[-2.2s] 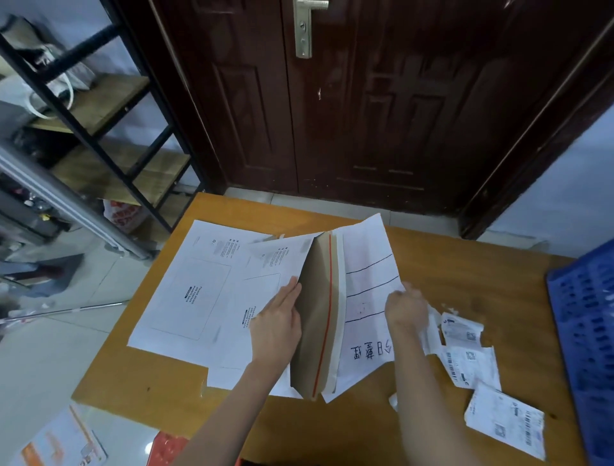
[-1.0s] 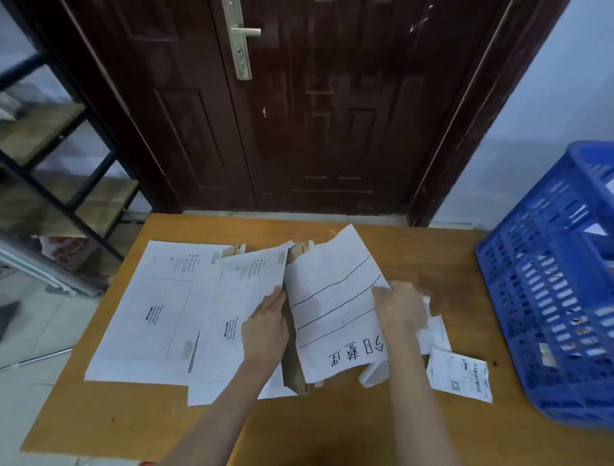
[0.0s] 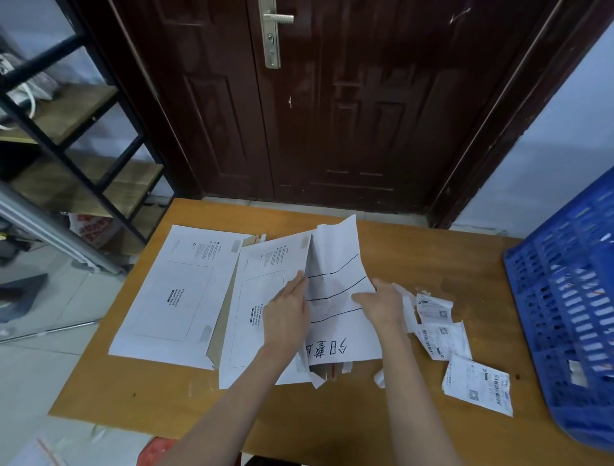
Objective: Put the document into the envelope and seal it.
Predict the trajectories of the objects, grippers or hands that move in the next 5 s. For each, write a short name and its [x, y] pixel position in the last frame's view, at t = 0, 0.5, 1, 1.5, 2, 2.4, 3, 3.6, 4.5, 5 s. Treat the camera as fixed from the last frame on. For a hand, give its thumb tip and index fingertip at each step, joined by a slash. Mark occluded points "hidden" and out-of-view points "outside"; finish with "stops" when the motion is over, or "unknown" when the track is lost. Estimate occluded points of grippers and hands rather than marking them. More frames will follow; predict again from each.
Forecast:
white sheet with lines and handwriting: [334, 293] [332, 298] [329, 296] [329, 288] [322, 292] [322, 288] hidden hidden hidden hidden
white cardboard envelope: [264, 309] [265, 308] [267, 309] [284, 310] [286, 309] [289, 309] [297, 309] [300, 307] [305, 324] [315, 330]
left hand: [300, 291]/[304, 269] [302, 303]/[307, 282] [307, 314]/[312, 287] [315, 306]/[318, 284] [314, 303]/[315, 282] [314, 298]/[314, 279] [316, 287]/[316, 264] [320, 286]/[319, 266] [314, 346]/[322, 330] [333, 345]/[338, 330]
right hand: [355, 298]/[360, 286] [357, 308]/[359, 303] [340, 307]/[339, 303] [326, 316]/[320, 316] [315, 311]/[312, 320] [311, 315]/[312, 319] [320, 311]/[318, 324] [325, 300]/[323, 314] [374, 331]/[366, 317] [380, 298]/[363, 285]

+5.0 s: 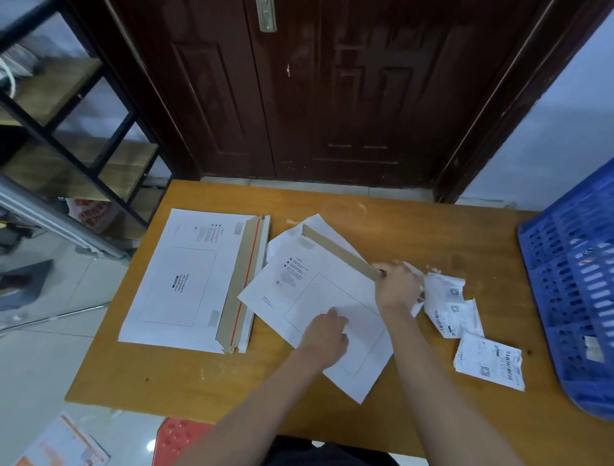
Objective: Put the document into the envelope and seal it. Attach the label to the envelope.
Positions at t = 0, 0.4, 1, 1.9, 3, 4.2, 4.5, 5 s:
white cardboard envelope: [324, 312] [334, 330] [338, 331] stops
white shipping label: [457, 318] [457, 318] [457, 318] [457, 318] [457, 318] [458, 329] [433, 321] [356, 291]
left hand: [343, 327]/[348, 312] [356, 342]/[363, 329] [278, 271]/[280, 297] [306, 305]/[289, 284] [309, 288]/[300, 278] [451, 316]/[452, 320] [436, 309]/[436, 314] [355, 292]/[359, 294]
right hand: [391, 279]/[372, 265] [369, 281]/[361, 275] [365, 304]/[362, 285] [371, 310]/[374, 286] [392, 298]/[404, 283] [454, 325]/[456, 323] [445, 311]/[444, 311] [366, 284]/[366, 284]

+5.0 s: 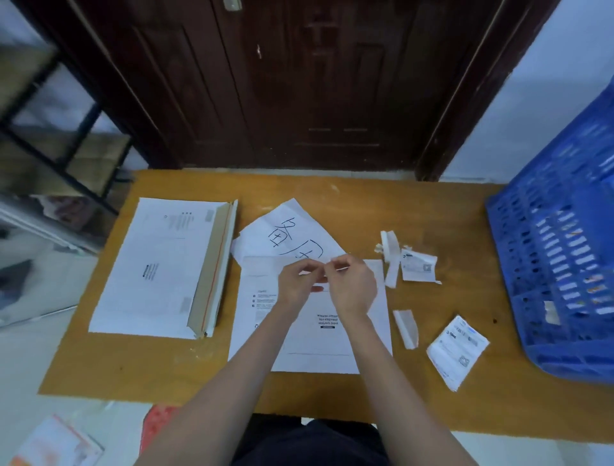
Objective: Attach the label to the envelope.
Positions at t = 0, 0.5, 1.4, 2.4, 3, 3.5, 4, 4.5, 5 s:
white shipping label: [324, 270] [284, 263] [291, 271] [291, 271] [289, 268] [286, 265] [294, 271] [288, 258] [287, 265]
left hand: [321, 271]/[325, 272] [276, 256]/[281, 262] [285, 262]/[286, 264] [281, 245]/[290, 263] [278, 248]/[288, 263] [272, 253]/[278, 263] [289, 246]/[291, 262] [280, 243]/[287, 258] [280, 247]/[280, 269]
right hand: [332, 262]/[331, 262] [284, 258]/[285, 261] [285, 257]/[282, 266] [290, 255]/[290, 271] [294, 241]/[289, 269] [286, 257]/[292, 266] [294, 247]/[290, 265] [282, 243]/[287, 267] [289, 254]/[289, 271]

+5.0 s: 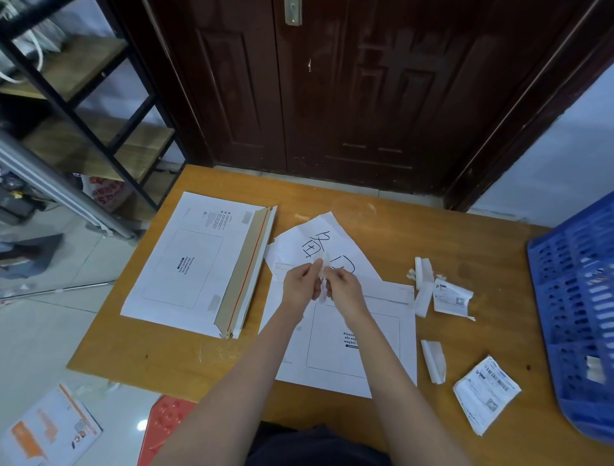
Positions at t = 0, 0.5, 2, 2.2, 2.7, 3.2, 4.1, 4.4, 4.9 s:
white shipping label: [323, 279] [326, 277] [333, 280] [333, 291] [331, 308] [338, 312] [337, 314] [339, 316] [340, 325]
label backing paper: hidden hidden hidden hidden [308, 304] [303, 300] [290, 294] [293, 293] [296, 293]
left hand: [320, 260]/[318, 282] [325, 258]/[326, 283] [323, 266]/[334, 281] [320, 274]/[329, 291] [294, 286]/[301, 305] [286, 286]/[291, 299] [281, 278]/[265, 288] [276, 277]/[269, 282] [281, 272]/[276, 280]
right hand: [328, 269]/[327, 286] [325, 272]/[321, 284] [346, 269]/[341, 280] [348, 278]/[347, 289] [356, 295]/[356, 306] [363, 302]/[366, 313] [362, 304]/[365, 313] [361, 308]/[365, 318] [363, 315]/[367, 326]

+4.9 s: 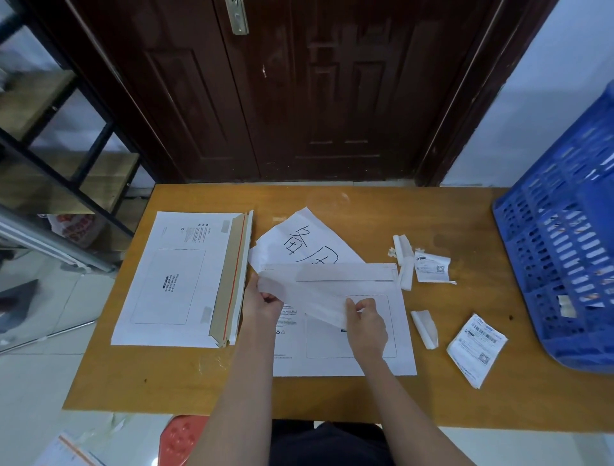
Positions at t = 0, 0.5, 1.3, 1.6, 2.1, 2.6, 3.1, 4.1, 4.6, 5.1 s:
white shipping label: [331, 310] [331, 311] [338, 314] [341, 317] [352, 327] [367, 354] [416, 353] [405, 322] [382, 315] [378, 314]
label backing paper: [283, 287] [282, 283] [289, 280] [287, 282] [272, 265] [383, 276] [450, 306] [441, 301] stops
left hand: [266, 271]/[261, 279] [266, 269]/[265, 265] [277, 256]/[284, 257] [271, 260]/[283, 259] [266, 250]/[254, 266] [384, 255]/[373, 259] [462, 261]/[464, 286] [419, 323]/[416, 315] [376, 323]/[378, 308] [374, 315]/[369, 311]
right hand: [352, 298]/[358, 308] [354, 301]/[360, 309] [358, 305]/[363, 316] [362, 309]/[366, 319] [369, 310]/[370, 319] [370, 330]/[366, 341] [425, 336]/[418, 349] [413, 310]/[406, 317] [393, 299]/[374, 320] [378, 300]/[365, 326]

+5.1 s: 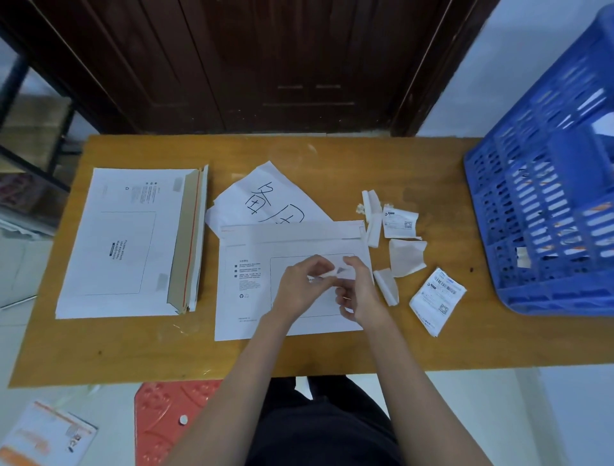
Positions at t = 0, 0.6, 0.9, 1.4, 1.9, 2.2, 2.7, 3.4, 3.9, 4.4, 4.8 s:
white shipping label: [342, 274] [314, 273] stops
left hand: [338, 275]/[333, 271] [295, 258]/[308, 268] [302, 266]/[307, 268] [300, 256]/[296, 257] [298, 256]/[296, 258] [298, 256]/[296, 258] [297, 256]/[296, 258] [290, 255]/[287, 258] [304, 256]/[309, 264] [312, 278]/[310, 278] [309, 283]/[310, 282]
right hand: [343, 259]/[329, 286] [316, 283]/[337, 260] [317, 281]/[326, 273] [315, 273]/[321, 260] [315, 273]/[325, 259] [314, 274]/[326, 259] [315, 274]/[327, 257] [313, 276]/[327, 256] [308, 274]/[331, 255] [315, 281]/[324, 281] [318, 288]/[325, 287]

